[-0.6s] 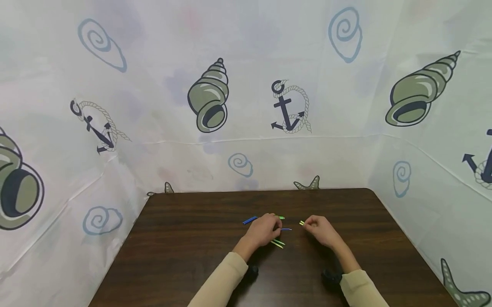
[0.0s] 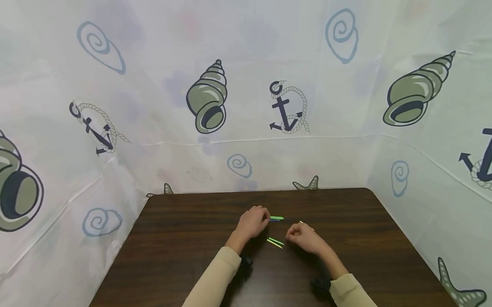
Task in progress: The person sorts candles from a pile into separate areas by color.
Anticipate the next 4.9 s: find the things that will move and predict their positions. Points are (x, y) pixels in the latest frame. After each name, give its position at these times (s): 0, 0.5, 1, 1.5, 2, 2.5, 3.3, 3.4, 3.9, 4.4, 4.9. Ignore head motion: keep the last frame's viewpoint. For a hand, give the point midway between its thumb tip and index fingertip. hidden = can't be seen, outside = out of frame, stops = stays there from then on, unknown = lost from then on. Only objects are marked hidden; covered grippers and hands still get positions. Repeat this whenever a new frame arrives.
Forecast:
blue candle: (274, 221) (258, 216) (250, 217) (248, 218) stops
green candle: (276, 241) (276, 241) (276, 240) (276, 240) (276, 241) (276, 240) (277, 237) (277, 236) (278, 230) (279, 225) (279, 217)
left hand: (262, 220) (248, 216) (239, 217) (237, 218) (238, 219) (239, 218) (256, 228) (257, 231) (262, 240) stops
right hand: (280, 237) (275, 240) (274, 243) (275, 244) (276, 244) (276, 243) (277, 240) (277, 239) (278, 232) (278, 228) (278, 220)

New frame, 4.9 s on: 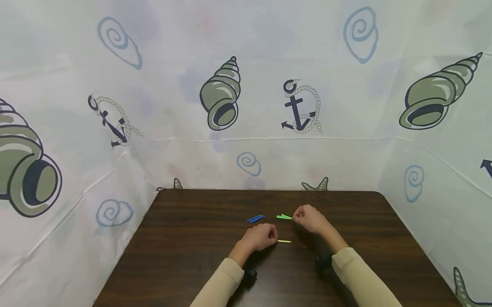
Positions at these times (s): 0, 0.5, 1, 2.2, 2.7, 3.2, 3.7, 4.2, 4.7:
yellow candle: (284, 241) (284, 239) (283, 240) (284, 239) (283, 240) (283, 239) (285, 239) (293, 233) (314, 224)
right hand: (287, 219) (286, 215) (282, 214) (276, 230) (277, 240) (277, 240) (280, 239) (288, 232) (308, 225)

